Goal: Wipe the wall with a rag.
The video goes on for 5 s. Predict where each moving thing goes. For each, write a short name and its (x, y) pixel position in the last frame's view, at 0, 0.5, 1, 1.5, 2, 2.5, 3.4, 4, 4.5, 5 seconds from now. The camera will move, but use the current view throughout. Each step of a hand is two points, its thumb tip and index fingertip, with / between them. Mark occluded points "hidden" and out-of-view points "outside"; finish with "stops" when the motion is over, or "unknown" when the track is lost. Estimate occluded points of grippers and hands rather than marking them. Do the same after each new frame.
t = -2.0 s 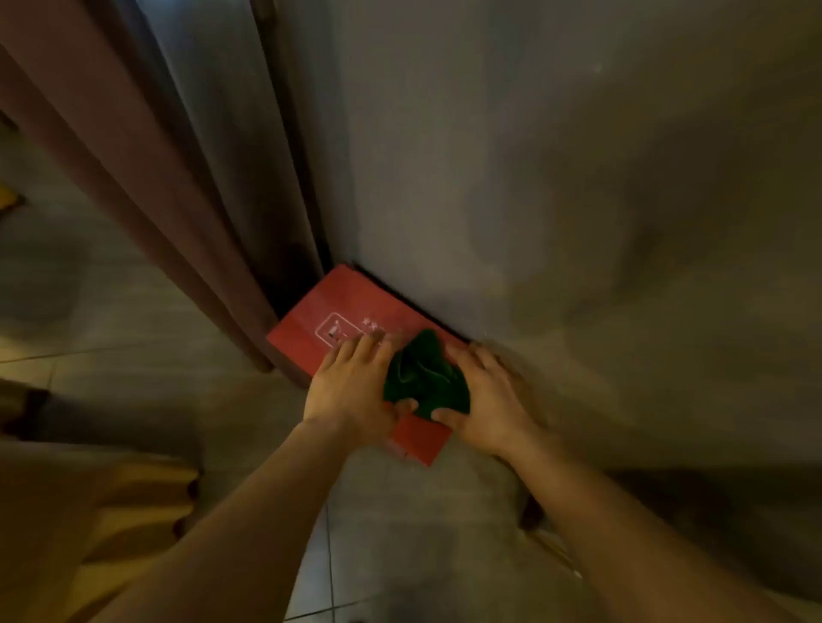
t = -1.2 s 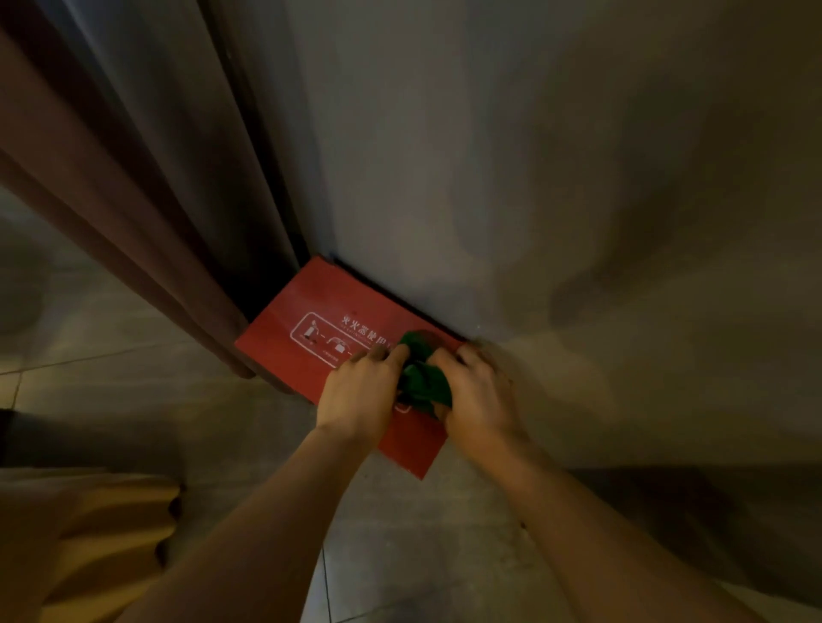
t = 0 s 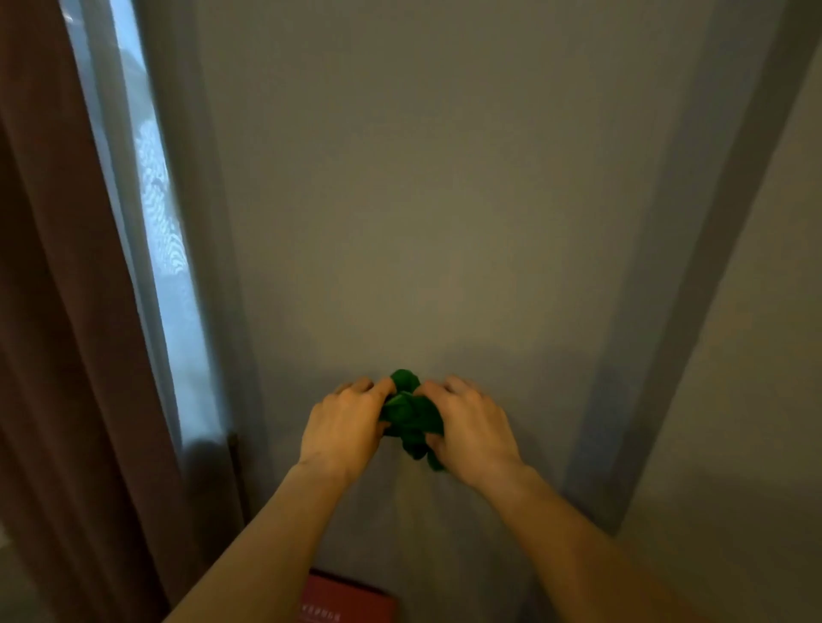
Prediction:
green rag: (411, 415) (521, 464) outside outside outside outside outside outside outside outside
left hand: (391, 415)/(392, 390) (492, 453)/(497, 425) (816, 570)/(818, 529) outside outside outside outside outside outside outside
right hand: (424, 432)/(417, 394) (538, 481)/(528, 434) outside outside outside outside outside outside outside outside

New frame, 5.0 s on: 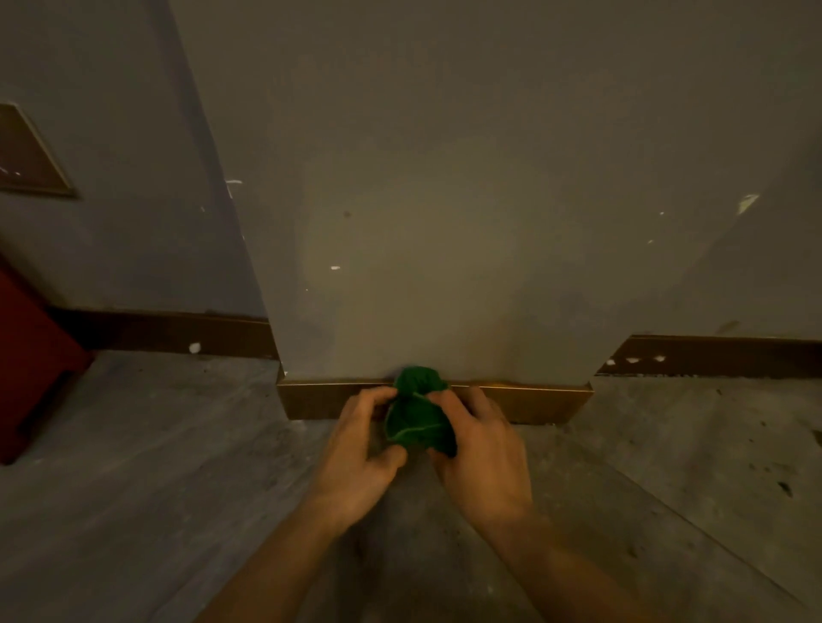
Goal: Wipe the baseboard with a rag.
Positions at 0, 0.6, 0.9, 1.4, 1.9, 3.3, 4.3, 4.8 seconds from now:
green rag: (419, 414) (430, 441) (396, 442) (363, 428) (394, 431) (521, 434) (433, 436) (536, 439)
left hand: (402, 451)/(401, 394) (415, 506)/(363, 429) (413, 513)/(360, 439) (407, 513)/(353, 450) (412, 513)/(356, 440) stops
right hand: (426, 452)/(426, 395) (474, 490)/(439, 432) (433, 450)/(410, 428) (379, 430)/(373, 417) (422, 433)/(417, 422) (573, 443)/(546, 420) (463, 432)/(455, 417) (579, 447)/(544, 415)

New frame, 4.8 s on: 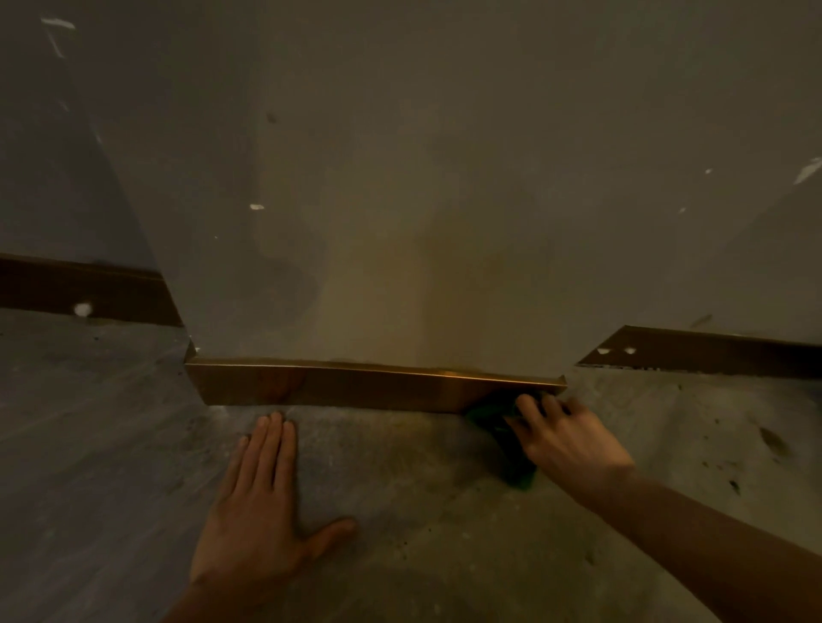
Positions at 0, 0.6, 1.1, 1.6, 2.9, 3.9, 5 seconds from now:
green rag: (501, 434) (502, 468) (482, 478) (573, 459) (734, 411) (664, 398) (571, 364)
left hand: (354, 519)/(291, 424) (442, 517)/(407, 390) (466, 480)/(484, 414) (523, 432)/(535, 399) (699, 405)/(700, 367) (662, 407)/(633, 376) (654, 480)/(569, 407)
right hand: (547, 445)/(512, 408) (544, 485)/(508, 425) (492, 501)/(500, 410) (607, 474)/(611, 424) (756, 410)/(745, 370) (669, 407)/(668, 373) (598, 378)/(581, 366)

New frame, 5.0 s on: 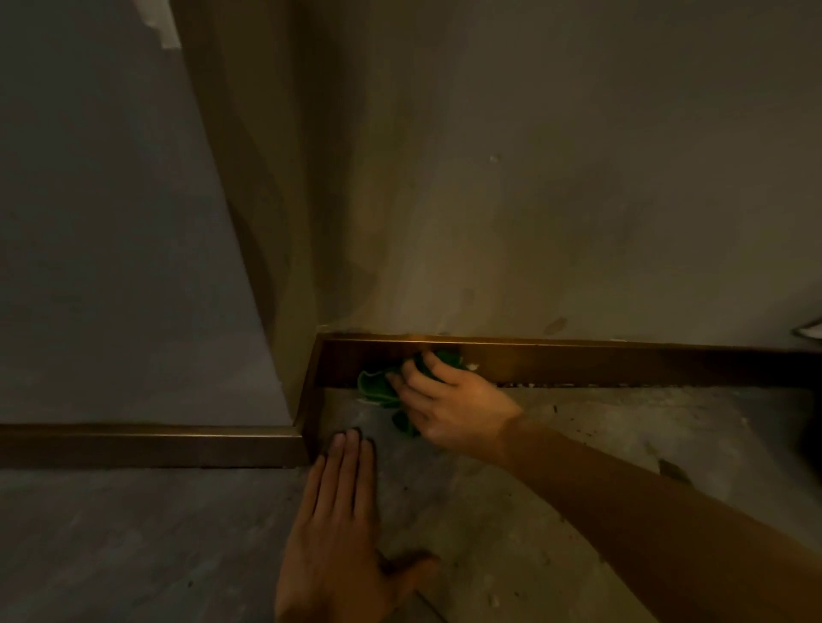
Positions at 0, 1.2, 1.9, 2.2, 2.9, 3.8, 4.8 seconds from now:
green rag: (390, 388) (548, 399) (399, 388) (384, 392) (533, 395) (469, 478) hidden
left hand: (447, 560)/(370, 448) (459, 571)/(381, 444) (442, 560)/(364, 467) (443, 562)/(366, 463) (448, 563)/(371, 458) (503, 544)/(457, 343) unknown
right hand: (421, 405)/(409, 389) (605, 423)/(584, 397) (404, 399)/(385, 382) (400, 394)/(401, 386) (578, 405)/(556, 375) (507, 483)/(456, 366) unknown

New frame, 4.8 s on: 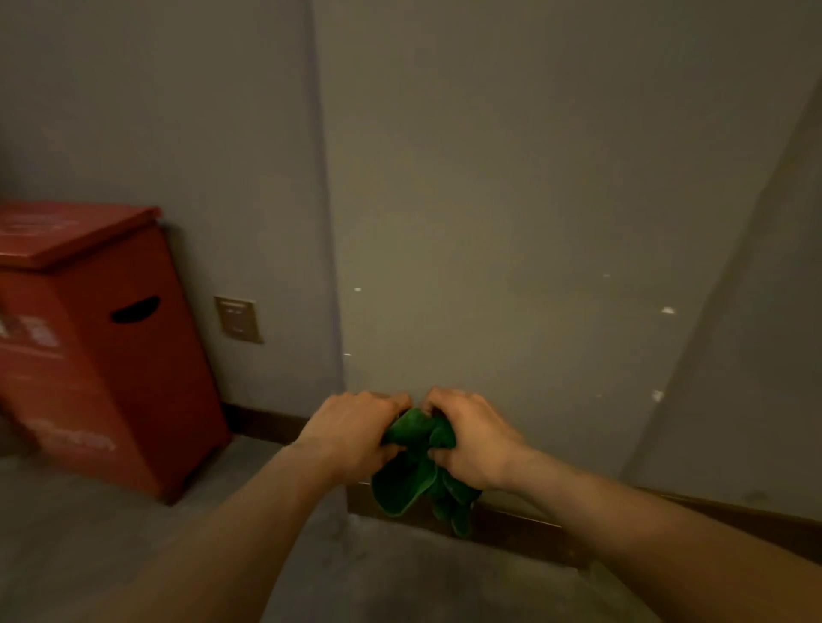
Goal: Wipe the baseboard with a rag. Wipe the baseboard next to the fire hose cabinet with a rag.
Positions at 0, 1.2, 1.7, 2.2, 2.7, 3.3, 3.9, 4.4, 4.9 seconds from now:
green rag: (420, 466) (260, 480) (268, 454) (272, 468) (253, 444) (293, 432) (330, 441) (327, 442) (256, 443)
left hand: (401, 443)/(402, 417) (249, 485)/(240, 475) (268, 472)/(263, 450) (273, 522)/(247, 477) (275, 525)/(250, 487) stops
right hand: (431, 450)/(428, 420) (258, 461)/(282, 455) (250, 466)/(276, 447) (282, 486)/(273, 447) (257, 451)/(257, 454) (291, 462)/(289, 452) (323, 471)/(319, 462) (306, 474)/(301, 466) (262, 451)/(257, 444)

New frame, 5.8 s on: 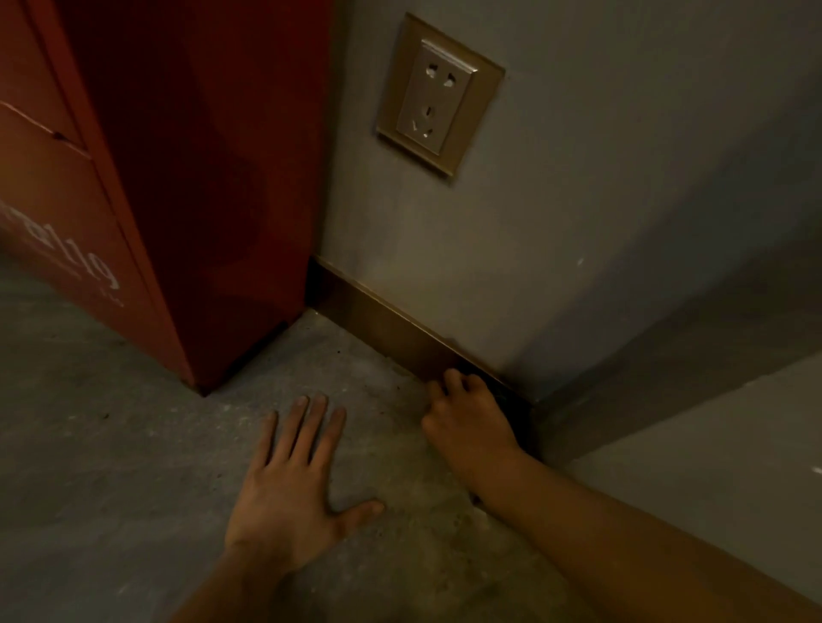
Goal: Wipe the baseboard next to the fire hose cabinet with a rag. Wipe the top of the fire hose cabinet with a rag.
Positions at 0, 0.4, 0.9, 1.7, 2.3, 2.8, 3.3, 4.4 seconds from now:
green rag: hidden hidden (429, 432) outside hidden hidden hidden hidden
left hand: (382, 500)/(342, 408) (387, 501)/(345, 404) (429, 506)/(377, 389) outside unknown
right hand: (451, 426)/(446, 412) (455, 428)/(448, 416) (441, 462)/(428, 399) outside unknown

